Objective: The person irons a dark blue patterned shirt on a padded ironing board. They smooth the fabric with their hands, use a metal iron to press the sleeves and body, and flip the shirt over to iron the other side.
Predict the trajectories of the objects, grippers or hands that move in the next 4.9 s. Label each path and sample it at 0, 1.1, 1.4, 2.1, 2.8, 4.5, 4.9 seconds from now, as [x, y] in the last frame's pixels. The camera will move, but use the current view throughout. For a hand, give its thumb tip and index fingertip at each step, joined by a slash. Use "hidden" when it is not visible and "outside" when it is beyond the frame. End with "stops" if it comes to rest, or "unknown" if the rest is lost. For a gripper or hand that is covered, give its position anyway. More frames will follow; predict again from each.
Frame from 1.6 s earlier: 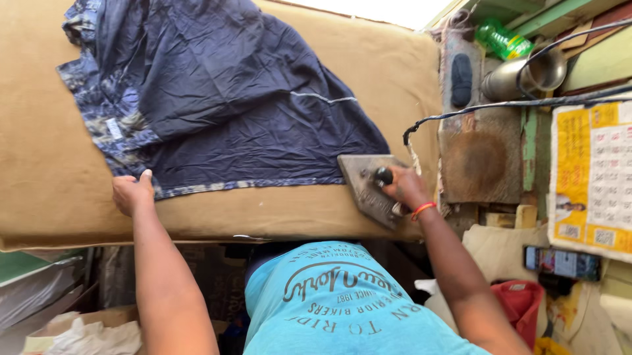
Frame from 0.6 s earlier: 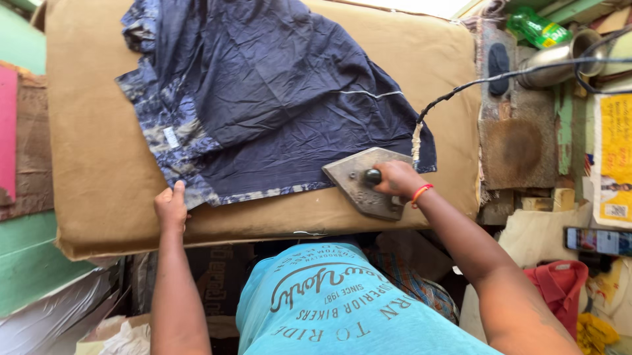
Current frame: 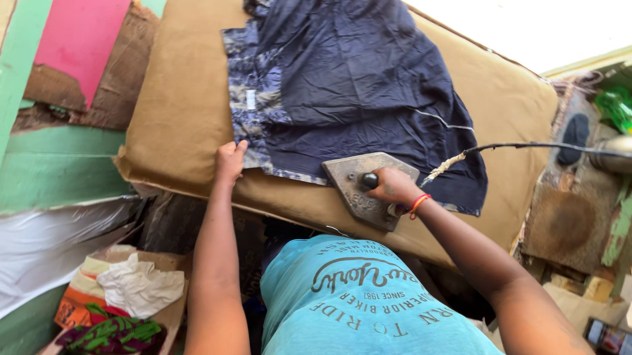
dark blue patterned shirt: [341, 104] [361, 100] [351, 113] [351, 113] [331, 103] [263, 232] [334, 196]
metal iron with black handle: [369, 187] [342, 177] [361, 191] [511, 244] [560, 250] [613, 249] [613, 249]
left hand: [245, 142]/[241, 157] [248, 159]/[242, 158] [265, 226]/[261, 228] [327, 246]/[321, 242] [213, 141]/[209, 143] [89, 147]/[102, 147] [327, 65]/[316, 69]
right hand: [369, 195]/[372, 183] [309, 181]/[303, 156] [326, 180]/[321, 159] [521, 229]/[520, 212] [566, 236]/[575, 232] [449, 222]/[452, 219] [476, 279]/[486, 285]

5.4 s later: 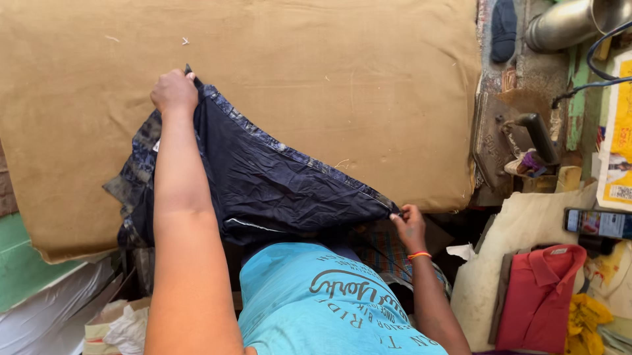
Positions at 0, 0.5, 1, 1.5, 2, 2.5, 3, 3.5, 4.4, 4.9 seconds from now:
dark blue patterned shirt: [252, 182] [267, 181] [264, 190] [255, 174] [224, 177] stops
metal iron with black handle: [513, 140] [513, 140] [513, 140] [513, 140] [513, 140] [522, 155] [453, 159] [328, 177] [250, 141] [200, 117]
left hand: [193, 74]/[182, 82] [190, 84]/[181, 91] [168, 95]/[159, 102] [188, 84]/[186, 82] [323, 179]/[313, 144] [328, 164]/[310, 139] [318, 168]/[297, 144] [247, 157]/[237, 129] [195, 121]/[192, 90] [165, 107]/[173, 83]
right hand: [393, 212]/[403, 209] [439, 187]/[440, 185] [419, 174]/[422, 179] [419, 167]/[430, 160] [400, 175]/[419, 153] [514, 135]/[536, 118] [445, 150]/[455, 134] [335, 174]/[349, 158] [266, 137]/[280, 123] [224, 122]/[237, 106]

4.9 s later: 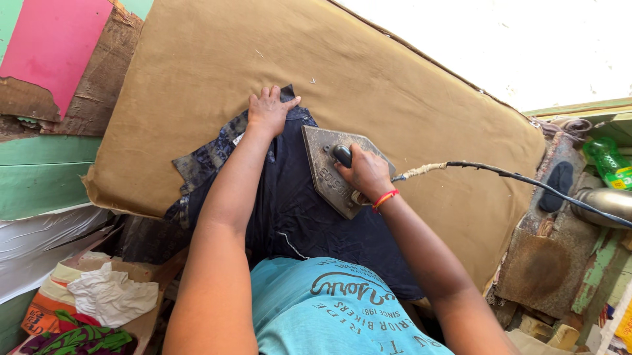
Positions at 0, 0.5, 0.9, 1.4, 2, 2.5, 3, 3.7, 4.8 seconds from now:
dark blue patterned shirt: [291, 197] [291, 197] [291, 197] [273, 180] [299, 219] [299, 219] [299, 219] [299, 219] [325, 227]
metal iron with black handle: [342, 168] [329, 151] [327, 145] [330, 176] [343, 188] [389, 226] [431, 263] [486, 254] [534, 275]
left hand: [278, 113]/[298, 98] [275, 119]/[298, 94] [305, 238]/[308, 228] [295, 231]/[298, 231] [359, 284]/[364, 282] [434, 323]/[447, 298] [348, 288]/[339, 288] [304, 280]/[297, 272] [333, 286]/[339, 275]
right hand: [335, 166]/[352, 157] [334, 151]/[336, 142] [332, 146]/[337, 133] [330, 182]/[345, 147] [353, 185]/[331, 172] [400, 244]/[392, 215] [446, 292]/[435, 258] [509, 271]/[520, 249] [316, 272]/[314, 252]

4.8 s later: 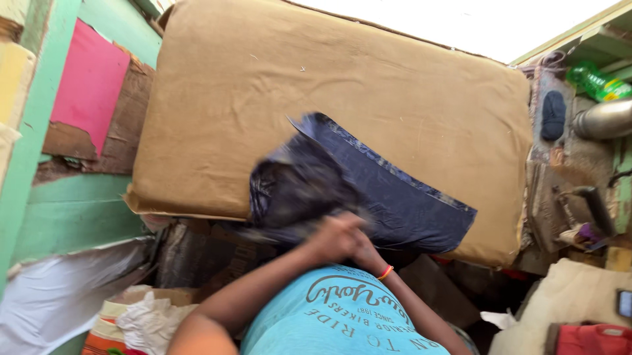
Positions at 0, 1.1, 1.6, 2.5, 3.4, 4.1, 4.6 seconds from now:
dark blue patterned shirt: [341, 187] [553, 253] [581, 258] [390, 188] [383, 193] [383, 193] [483, 206]
left hand: [362, 235]/[364, 224] [427, 267]/[421, 248] [401, 248]/[402, 247] [369, 266]/[369, 263] [296, 179]/[293, 170] [299, 176]/[297, 167] [298, 120]/[302, 117]
right hand: [349, 245]/[342, 225] outside outside [510, 226]/[513, 196] [442, 219]/[448, 208] [501, 208]/[502, 209] [612, 135]/[614, 138]

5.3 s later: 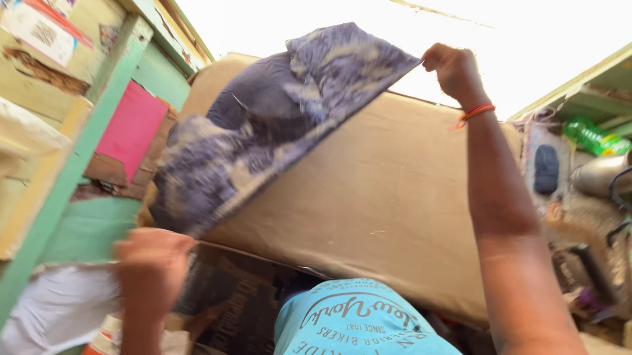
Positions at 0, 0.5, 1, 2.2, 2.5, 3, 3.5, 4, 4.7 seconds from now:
dark blue patterned shirt: [267, 123] [309, 163] [313, 156] [313, 156] [313, 156] [296, 168] [298, 172] [295, 179] [295, 179]
metal iron with black handle: [578, 276] [578, 276] [578, 276] [506, 250] [428, 202] [416, 168] [412, 155] [404, 153] [400, 192]
left hand: [190, 244]/[184, 244] [332, 282]/[331, 284] [376, 271]/[375, 241] [376, 276]/[377, 247] [376, 230]/[366, 225] [349, 124]/[350, 132] [340, 121]/[337, 124] [390, 154]/[392, 152] [337, 277]/[341, 272]
right hand: [439, 58]/[426, 61] [444, 137]/[438, 137] [394, 171]/[393, 156] [503, 248]/[514, 240] [432, 204]/[436, 198] [422, 158]/[433, 160] [413, 151]/[424, 144] [402, 148]/[409, 137] [417, 176]/[431, 161]

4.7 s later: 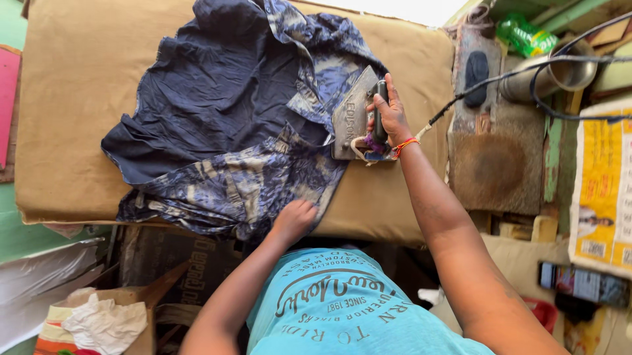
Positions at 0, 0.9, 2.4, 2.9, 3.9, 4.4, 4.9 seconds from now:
dark blue patterned shirt: [242, 123] [270, 109] [259, 94] [256, 97] [256, 97] [256, 97] [252, 91]
metal iron with black handle: [359, 118] [325, 142] [348, 108] [369, 53] [416, 35] [418, 105] [319, 153]
left hand: [308, 219]/[311, 214] [259, 139]/[248, 134] [267, 165]/[272, 146] [330, 181]/[332, 166] [349, 206]/[341, 180] [310, 124]/[320, 105] [268, 134]/[257, 135]
right hand: [376, 96]/[389, 75] [347, 155]/[367, 136] [361, 151]/[379, 120] [373, 93]/[374, 57] [367, 40]/[364, 21] [417, 113]/[425, 95] [317, 43]/[317, 48]

